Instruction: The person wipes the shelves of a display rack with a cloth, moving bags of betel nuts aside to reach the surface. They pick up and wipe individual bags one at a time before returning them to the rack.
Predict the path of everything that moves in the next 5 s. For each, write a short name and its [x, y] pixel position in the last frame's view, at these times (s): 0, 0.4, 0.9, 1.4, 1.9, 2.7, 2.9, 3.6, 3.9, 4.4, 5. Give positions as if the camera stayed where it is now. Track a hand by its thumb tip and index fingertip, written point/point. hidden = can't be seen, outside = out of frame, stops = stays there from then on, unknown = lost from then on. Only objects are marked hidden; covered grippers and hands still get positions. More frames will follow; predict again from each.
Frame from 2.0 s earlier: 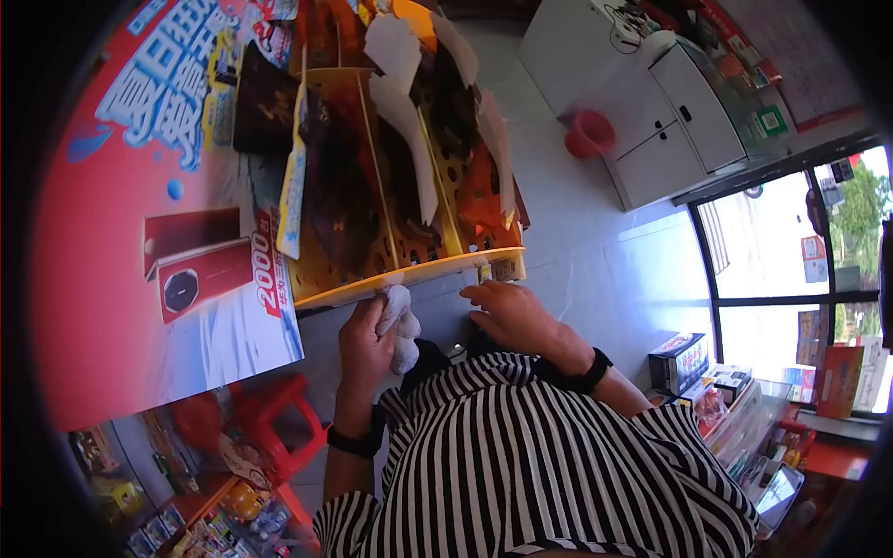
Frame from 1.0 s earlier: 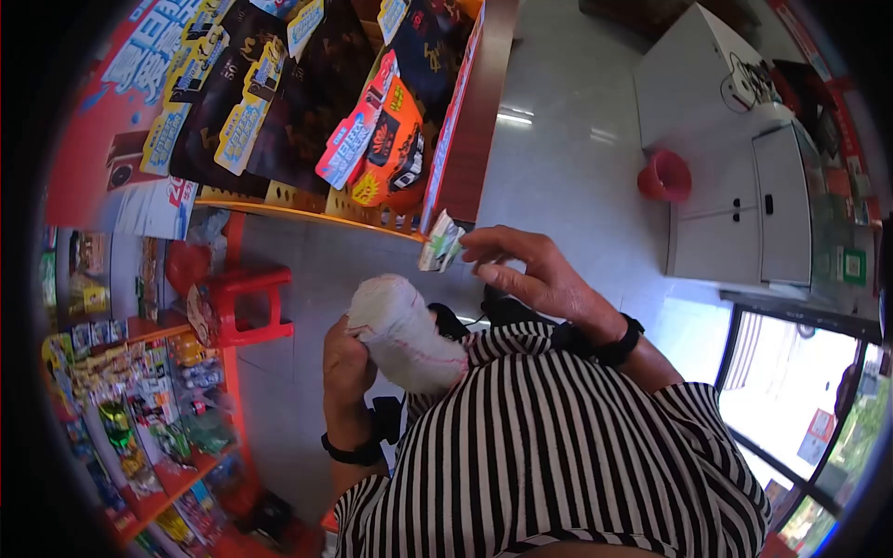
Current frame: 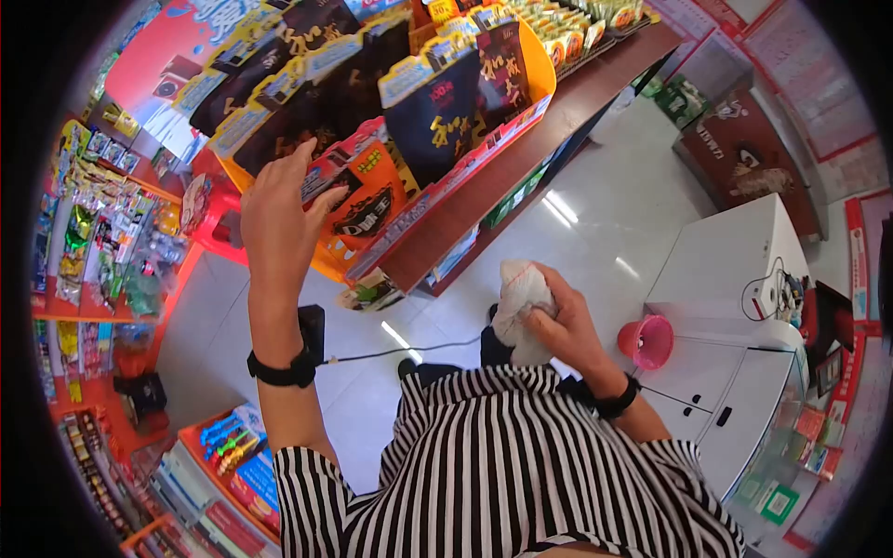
white cloth: [523, 310] [536, 256] [450, 259] [402, 268] [328, 226] [387, 251] [340, 234] [347, 253] [355, 239] [354, 252] [368, 254]
orange betel nut bags: [363, 191] [282, 193] [259, 310] [256, 376] [206, 362] [201, 363] [198, 358] [204, 351] [193, 349] [192, 348] [203, 323]
left hand: [340, 188]/[313, 142] [219, 219]/[205, 206] unknown
right hand: [527, 310]/[519, 265] [539, 257]/[527, 220] [461, 263]/[447, 235] [419, 275]/[401, 245] [354, 227]/[337, 207] [361, 248]/[347, 253] [344, 226]/[328, 236] [342, 252]/[344, 250] [347, 237]/[351, 230] [347, 237]/[346, 239] [367, 249]/[371, 248]

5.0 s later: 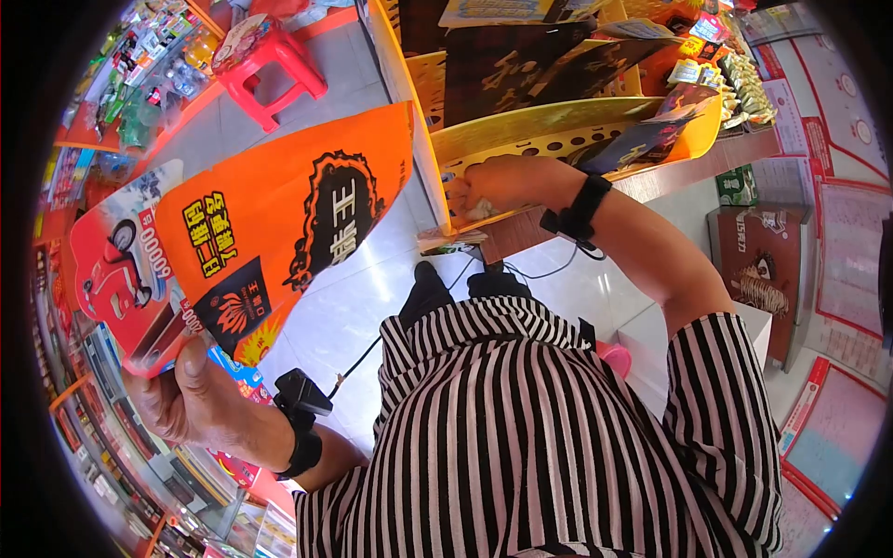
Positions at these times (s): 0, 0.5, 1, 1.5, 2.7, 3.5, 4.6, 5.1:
white cloth: [474, 209] [475, 201] [479, 173] [485, 168] [525, 188] [491, 207] [511, 177] [516, 190]
orange betel nut bags: [258, 234] [248, 234] [267, 225] [272, 225] [299, 286] [519, 128] [561, 114] [547, 134]
left hand: [180, 347]/[148, 332] [185, 341]/[147, 329] [214, 319]/[160, 309] [212, 325]/[164, 308] [167, 401]/[120, 394] [227, 226]/[121, 170] [166, 212]/[98, 142] unknown
right hand: [478, 205]/[477, 202] [483, 203]/[481, 202] [495, 178]/[484, 174] [496, 177]/[491, 168] [530, 190]/[523, 188] [499, 200]/[490, 192] [523, 185]/[523, 185] [541, 192]/[519, 171]

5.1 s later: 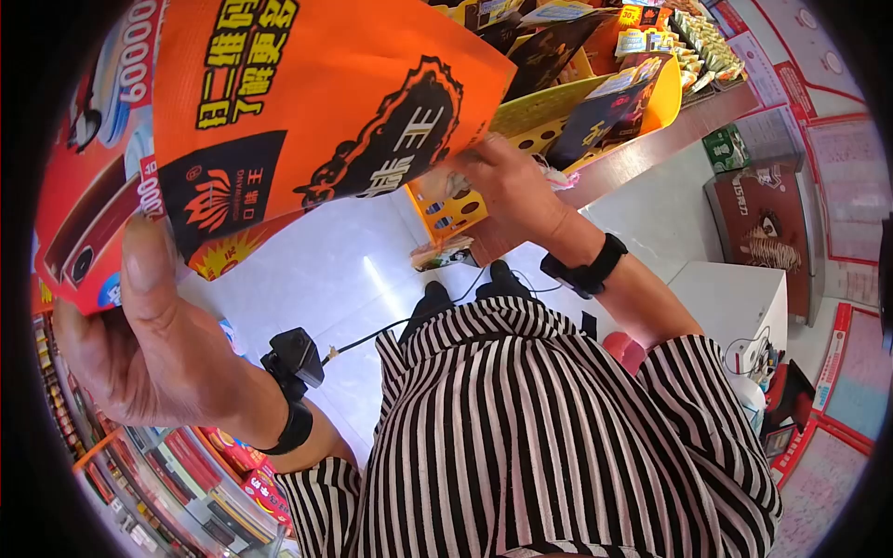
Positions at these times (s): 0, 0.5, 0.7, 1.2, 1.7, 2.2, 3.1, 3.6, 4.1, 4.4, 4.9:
white cloth: [449, 181] [420, 154] [434, 155] [428, 147] [533, 228] [592, 234] [625, 221] [643, 212] [658, 224] [664, 196] [524, 103]
orange betel nut bags: [286, 123] [252, 107] [266, 97] [270, 96] [433, 126] [409, 126] [404, 177] [413, 188] stops
navy blue betel nut bag: [597, 119] [597, 119] [597, 119] [597, 119] [597, 119] [597, 119] [597, 119] [597, 119] [621, 96] [624, 15] [420, 430]
left hand: [125, 229]/[92, 209] [91, 254]/[90, 250] [78, 250]/[87, 255] [99, 235]/[81, 230] [333, 148]/[300, 101] [386, 173]/[372, 133] [402, 166]/[397, 139] [590, 105]/[567, 14] [616, 80]/[602, 65] unknown
right hand: [474, 178]/[447, 163] [462, 179]/[432, 152] [461, 162]/[446, 138] [463, 173]/[442, 129] [570, 230]/[557, 192] [621, 254]/[615, 223] [645, 238]/[634, 211] [662, 228]/[653, 205] [665, 232]/[663, 217] [671, 199]/[672, 182] [548, 116]/[527, 93]

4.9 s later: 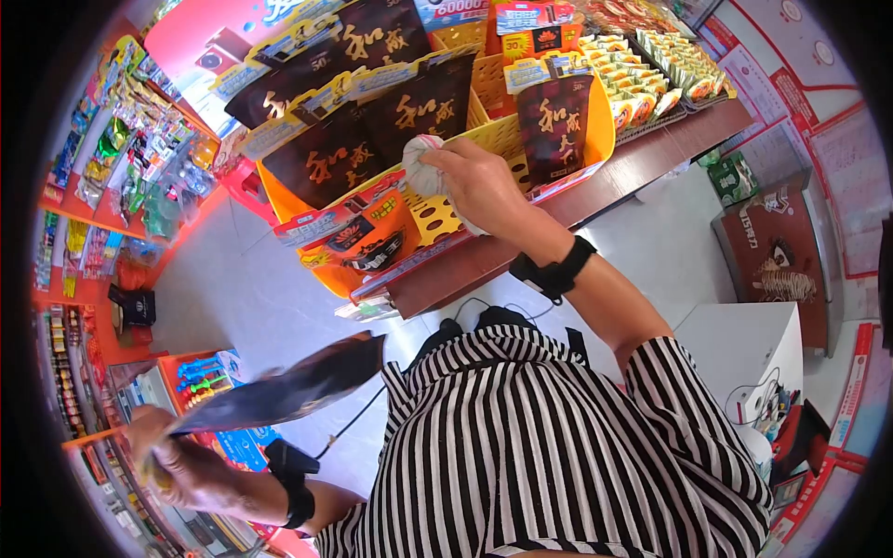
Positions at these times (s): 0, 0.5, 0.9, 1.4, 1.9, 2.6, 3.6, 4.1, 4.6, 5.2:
white cloth: [426, 167] [478, 165] [469, 183] [436, 236] [450, 217] [438, 237] [439, 234] [488, 222] [484, 216] [481, 208]
navy blue betel nut bag: [279, 393] [312, 347] [336, 339] [316, 336] [297, 339] [304, 329] [299, 335] [288, 332] [305, 322] [312, 325]
left hand: [147, 432]/[150, 416] [215, 394]/[214, 377] [229, 383]/[223, 362] [236, 377]/[238, 364] [250, 386]/[225, 361] [247, 367]/[232, 346] [239, 364]/[230, 355] [237, 363]/[223, 354] [270, 360]/[233, 338] [269, 372]/[239, 343]
right hand: [450, 175]/[428, 158] [485, 156]/[466, 132] [477, 174]/[459, 165] [428, 221]/[418, 218] [452, 210]/[442, 210] [431, 227]/[431, 226] [443, 225]/[426, 242] [469, 219]/[460, 224] [459, 205]/[460, 200] [471, 193]/[468, 191]

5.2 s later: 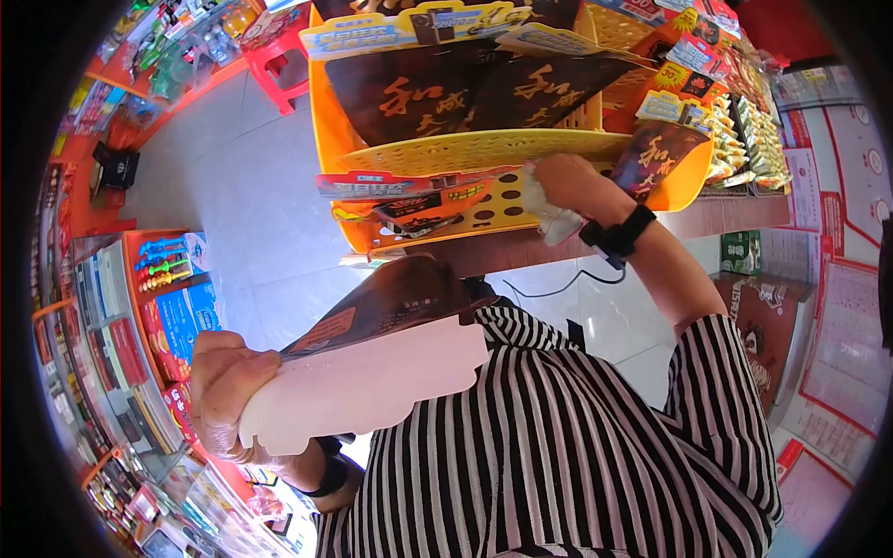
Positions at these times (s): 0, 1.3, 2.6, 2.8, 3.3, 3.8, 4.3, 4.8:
white cloth: [544, 206] [503, 210] [555, 223] [535, 210] [547, 215] [543, 203] [555, 213] [610, 231]
navy blue betel nut bag: [377, 349] [405, 328] [376, 336] [370, 335] [412, 328] [440, 344] [488, 322] [657, 334]
left hand: [324, 425]/[261, 354] [335, 409]/[286, 325] [318, 384]/[272, 343] [325, 396]/[276, 335] [354, 361]/[318, 316] [375, 366]/[350, 326] [398, 300]/[394, 287] [569, 294]/[592, 282]
right hand: [542, 188]/[537, 181] [503, 205]/[496, 200] [535, 215]/[521, 214] [513, 201]/[497, 193] [538, 193]/[528, 189] [537, 188]/[529, 183] [562, 194]/[551, 184] [639, 239]/[617, 224]

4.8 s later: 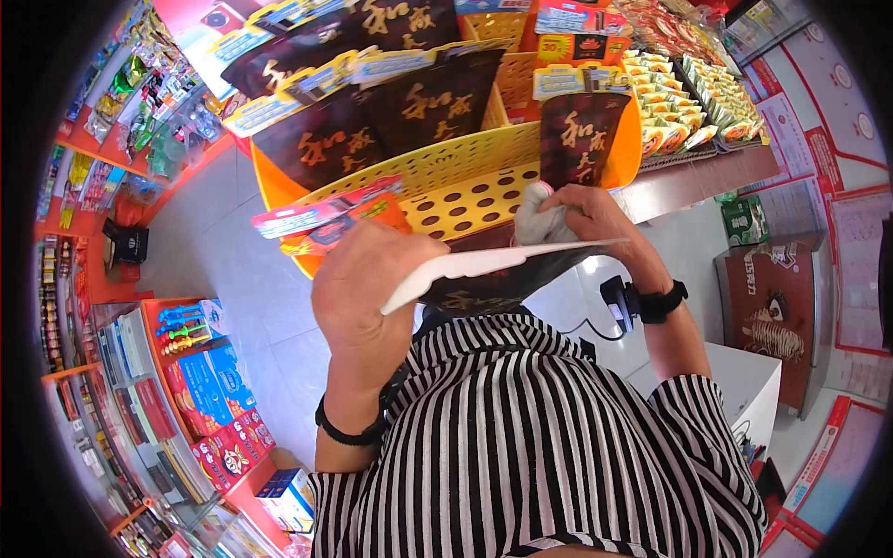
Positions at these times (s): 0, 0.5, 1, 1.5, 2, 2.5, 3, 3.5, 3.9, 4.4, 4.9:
white cloth: [540, 218] [626, 252] [631, 246] [624, 244] [619, 241] [623, 231] [637, 235] stops
navy blue betel nut bag: [495, 275] [668, 159] [663, 117] [589, 142] [595, 147] [651, 134] stops
dark maroon betel nut bag: [579, 133] [579, 133] [579, 133] [579, 133] [579, 133] [579, 133] [582, 139] [587, 139] [589, 141] [598, 155] [594, 171]
left hand: [432, 267]/[436, 247] [474, 128]/[461, 110] [456, 78]/[436, 54] [456, 124]/[447, 118] [468, 139]/[461, 133] [516, 129]/[507, 81] [583, 128]/[573, 98] [574, 108]/[571, 98] [580, 114]/[580, 97] [607, 144]/[606, 103] [608, 190]/[597, 167]
right hand: [573, 217]/[547, 209] [647, 238]/[623, 234] [651, 235]/[627, 231] [642, 234]/[620, 229] [638, 231]/[614, 226] [641, 223]/[620, 217] [655, 227]/[635, 220] [659, 229]/[639, 221] [658, 230]/[638, 221] stops

